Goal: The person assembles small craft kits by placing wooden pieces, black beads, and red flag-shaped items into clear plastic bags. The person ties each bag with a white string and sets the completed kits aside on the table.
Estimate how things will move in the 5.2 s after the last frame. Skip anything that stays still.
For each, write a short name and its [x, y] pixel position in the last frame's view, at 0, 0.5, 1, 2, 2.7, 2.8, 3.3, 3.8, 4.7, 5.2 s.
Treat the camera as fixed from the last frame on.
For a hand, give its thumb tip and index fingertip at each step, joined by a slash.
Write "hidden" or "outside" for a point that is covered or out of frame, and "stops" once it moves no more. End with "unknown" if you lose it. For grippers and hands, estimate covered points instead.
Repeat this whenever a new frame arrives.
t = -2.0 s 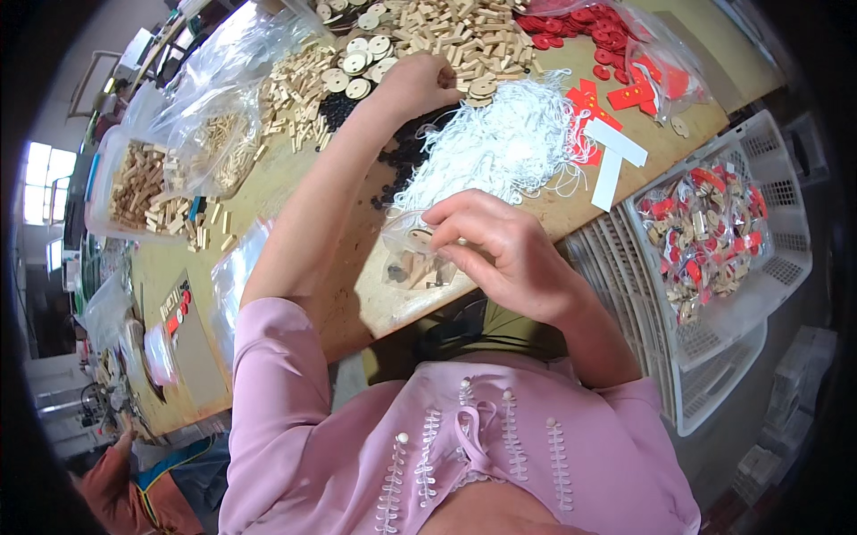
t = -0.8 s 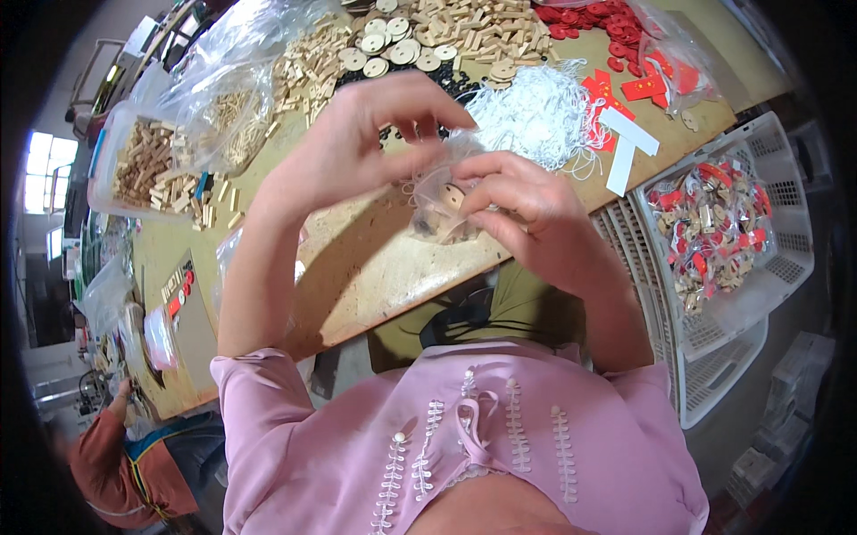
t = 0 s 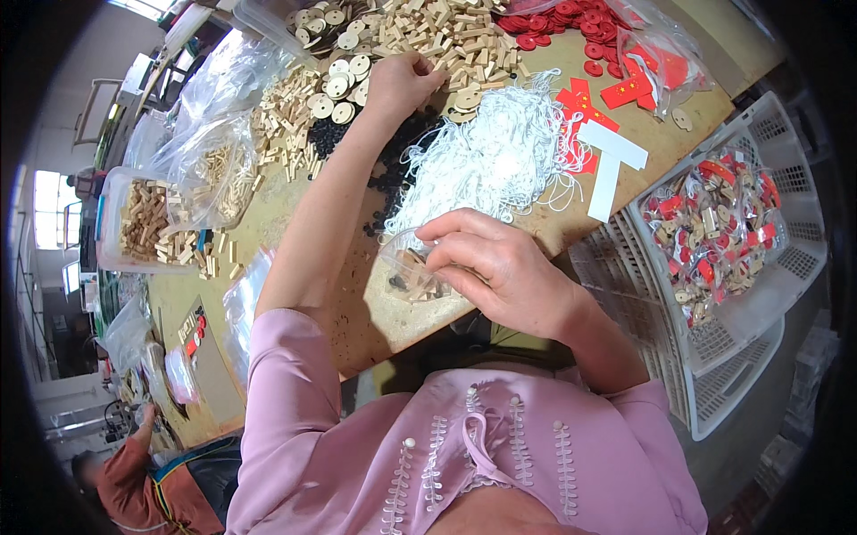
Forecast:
clear zip bag of kit parts: [412, 266] [410, 272] [411, 273] [358, 297] [366, 312] [384, 293] [372, 274] [365, 276] [315, 273] [354, 265]
red plastic discs: hidden hidden hidden hidden hidden hidden hidden [605, 40] [303, 256] [351, 263]
small wooden pieces: [437, 70] [392, 88] [450, 75] hidden hidden hidden hidden hidden hidden hidden
left hand: [442, 74]/[426, 75] [404, 65]/[406, 68] [459, 84]/[450, 77] [252, 215]/[346, 197] [349, 302]/[340, 293] [363, 284]/[350, 282] [361, 294]/[347, 294] [360, 293]/[348, 290] [291, 275]/[286, 274] [330, 263]/[324, 261]
right hand: [439, 273]/[439, 268] [438, 276]/[437, 269] [445, 279]/[441, 272] [381, 293]/[371, 286] [387, 293]/[374, 288] [398, 283]/[380, 277] [592, 65]/[604, 53] [599, 50]/[611, 39] [518, 130]/[511, 121] [622, 207]/[626, 198]

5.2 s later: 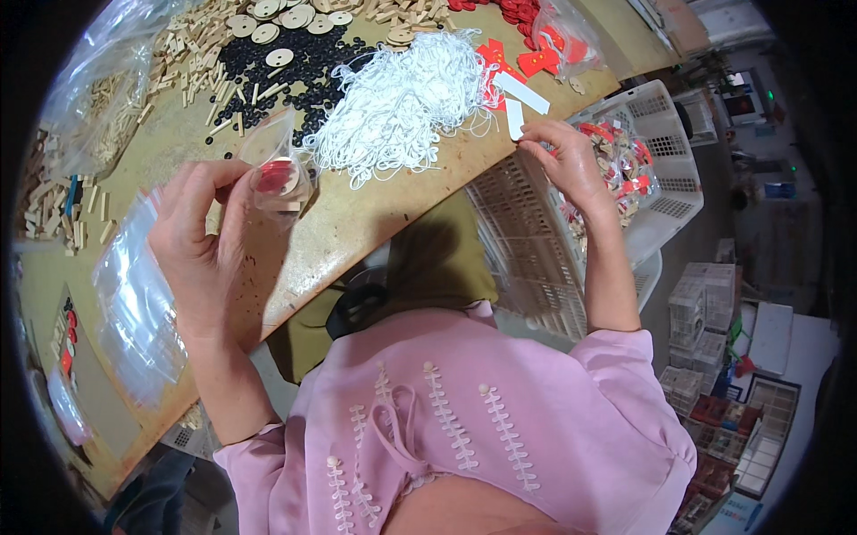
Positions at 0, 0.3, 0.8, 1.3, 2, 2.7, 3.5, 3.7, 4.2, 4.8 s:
clear zip bag of kit parts: [279, 177] [289, 197] [289, 203] [284, 206] [289, 214] [233, 178] [223, 179] [274, 201] [400, 252] [294, 210]
red flag strip with white back: [514, 119] [501, 114] [304, 125] [298, 177] [291, 221] [241, 184] [229, 180] [278, 205] [397, 267] [298, 221]
red plastic discs: [274, 175] [285, 173] [292, 195] hidden hidden [222, 181] [216, 186] [264, 202] [395, 247] [296, 204]
white string loop: hidden hidden hidden hidden hidden hidden hidden hidden [306, 191] [167, 166]
white string loop: hidden hidden hidden hidden hidden hidden [289, 219] [289, 219] [324, 198] [193, 236]
left hand: [248, 176]/[240, 174] [269, 194]/[264, 188] [278, 187]/[271, 182] [277, 184]/[262, 181] [270, 194]/[259, 195] [214, 174]/[203, 181] [207, 171]/[197, 176] [260, 190]/[247, 185] [302, 200]/[302, 185] [147, 189]/[149, 164]
right hand: [525, 145]/[529, 137] [548, 103]/[538, 93] [354, 60]/[323, 57] [315, 121]/[303, 136] [310, 197]/[302, 195] [407, 111]/[404, 102] [359, 183]/[340, 174] [330, 143]/[295, 122] [437, 217]/[422, 218] [327, 207]/[321, 202]

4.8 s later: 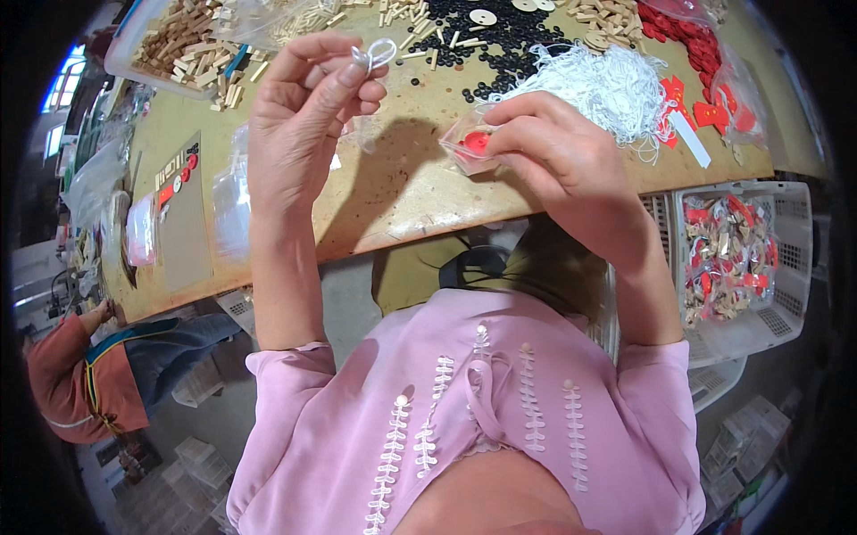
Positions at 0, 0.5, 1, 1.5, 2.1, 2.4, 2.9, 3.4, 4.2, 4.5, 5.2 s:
clear zip bag of kit parts: [473, 144] [463, 144] [471, 152] [444, 150] [448, 160] [462, 161] [462, 175] [499, 219] hidden hidden hidden
clear zip bag: hidden hidden hidden hidden hidden hidden hidden hidden hidden [274, 189] [407, 191]
red flag strip with white back: [473, 155] [463, 155] [457, 156] [451, 156] [451, 172] [467, 165] [464, 177] [499, 223] hidden hidden hidden
red plastic discs: [477, 140] [469, 143] [473, 148] [453, 150] [448, 159] [446, 163] [442, 170] hidden hidden hidden hidden
white string loop: [372, 58] [393, 38] [451, 109] [433, 149] [442, 162] [444, 174] [446, 194] hidden hidden hidden hidden
white string loop: [362, 131] [397, 102] stops
left hand: [347, 67]/[354, 49] [359, 32]/[369, 28] [454, 170]/[445, 145] [452, 174]/[440, 112] [456, 182]/[449, 126] [458, 156]/[453, 128] [433, 141]/[449, 136] [455, 199]/[451, 192] [295, 164]/[282, 172] [284, 169]/[281, 174] [399, 182]/[385, 163]
right hand: [502, 155]/[500, 148] [499, 159]/[491, 149] [490, 167]/[483, 159] [483, 169]/[477, 161] [482, 169]/[472, 160] [493, 147]/[488, 138] [509, 133]/[497, 129] [521, 187]/[516, 178] [616, 164]/[609, 153] [479, 181]/[465, 177] [419, 188]/[424, 201]

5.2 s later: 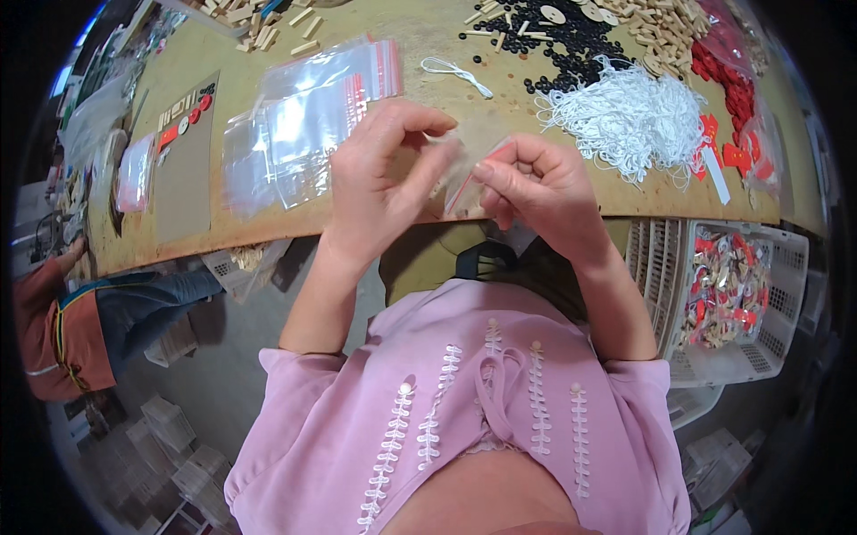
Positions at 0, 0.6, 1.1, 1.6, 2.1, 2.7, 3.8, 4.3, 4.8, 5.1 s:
clear zip bag: [462, 167] [497, 166] [481, 137] [439, 194] [455, 180] [430, 91] [471, 70] [462, 76] [476, 110] [472, 112]
long wooden block: [305, 48] [305, 48] [305, 48] [305, 48] [311, 38] [417, 54] [465, 92] [458, 104] [479, 142] [471, 142]
short wooden blocks: hidden hidden hidden hidden hidden hidden outside [477, 93] [490, 127] [484, 129]
left hand: [454, 156]/[446, 132] [487, 165]/[482, 151] [460, 157]/[462, 144] [419, 214]/[415, 203] [310, 45]/[301, 44] [411, 77]/[409, 71] outside outside [467, 19]/[455, 11] [461, 14]/[452, 6]
right hand: [477, 166]/[476, 181] [499, 149]/[499, 167] [488, 168]/[494, 191] [477, 185]/[467, 167] [492, 172]/[483, 167] [469, 104]/[457, 87] [486, 59]/[479, 55] [482, 80]/[475, 73] [476, 89]/[468, 86] [475, 85]/[465, 79]

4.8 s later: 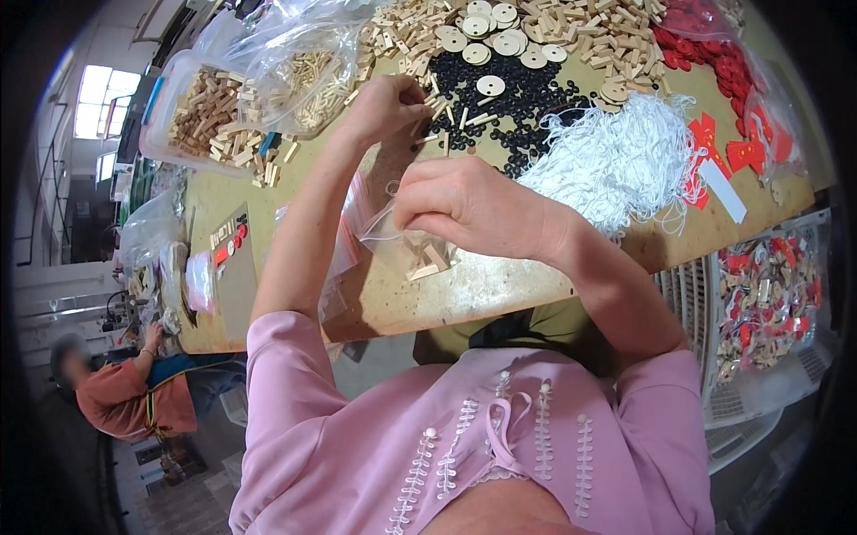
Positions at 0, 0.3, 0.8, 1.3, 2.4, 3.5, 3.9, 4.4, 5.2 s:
clear zip bag: [418, 241] [419, 240] [414, 212] [416, 212] [419, 263] [422, 260] [420, 267] stops
long wooden block: [423, 272] [421, 270] [413, 246] [416, 248] [432, 286] [435, 286] [431, 292] stops
short wooden blocks: [434, 253] [434, 252] [427, 227] [432, 228] [438, 269] [444, 266] [441, 272] stops
thin wooden sticks: [428, 104] [421, 101] [382, 135] [421, 200] hidden hidden hidden hidden hidden
handful of black beads: hidden hidden hidden hidden [455, 91] [451, 109] [451, 122] stops
left hand: [429, 110]/[418, 103] [421, 109]/[412, 102] [375, 128]/[380, 131] [417, 123]/[408, 122] [464, 111]/[460, 77] [425, 72]/[475, 94] [416, 90]/[477, 97] [432, 117]/[473, 103] [433, 122]/[469, 106]
right hand: [412, 222]/[406, 221] [415, 214]/[407, 211] [427, 186]/[423, 180] [430, 178]/[427, 173] [422, 248]/[414, 249] [420, 241]/[413, 242] [422, 244]/[414, 245] stops

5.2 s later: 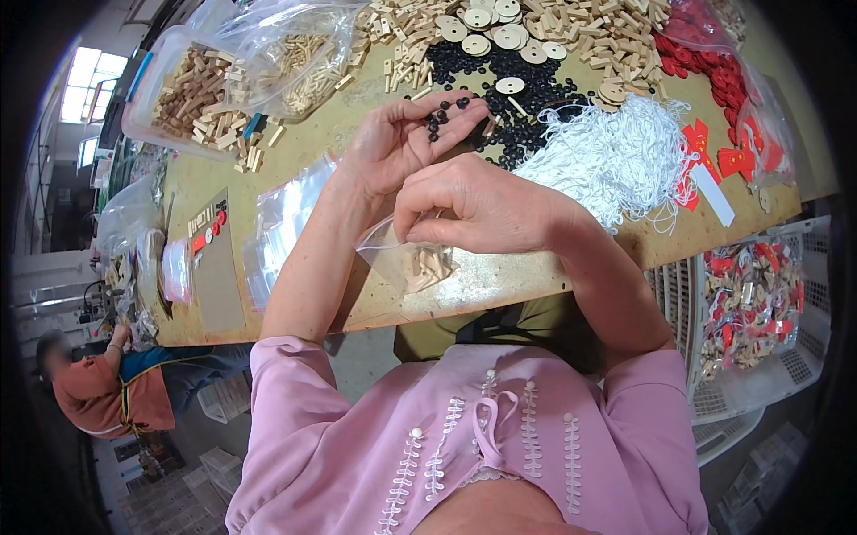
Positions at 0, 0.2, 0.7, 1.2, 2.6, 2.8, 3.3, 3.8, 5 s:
clear zip bag: [410, 257] [411, 256] [412, 256] [413, 252] [395, 210] [402, 207] [472, 270] [570, 219] [616, 249]
handful of black beads: [441, 115] [441, 115] [432, 114] [425, 106] [361, 156] [412, 230] [476, 289] hidden [617, 247]
round wooden disc: [510, 86] [510, 86] [510, 86] [510, 86] [510, 86] [510, 86] [507, 84] [600, 165] hidden
left hand: [428, 110]/[465, 97] [430, 107]/[463, 97] [433, 93]/[452, 92] [409, 96]/[429, 94] [287, 109]/[380, 87] [288, 103]/[394, 82] [499, 76]/[494, 55] [586, 137]/[584, 125] [580, 47]/[576, 35]
right hand: [417, 236]/[410, 236] [418, 235]/[412, 235] [419, 236]/[411, 237] [417, 229]/[411, 226] [402, 202]/[395, 193] [410, 201]/[402, 193] [507, 261]/[500, 253] [604, 250]/[600, 242] [631, 272]/[640, 264]

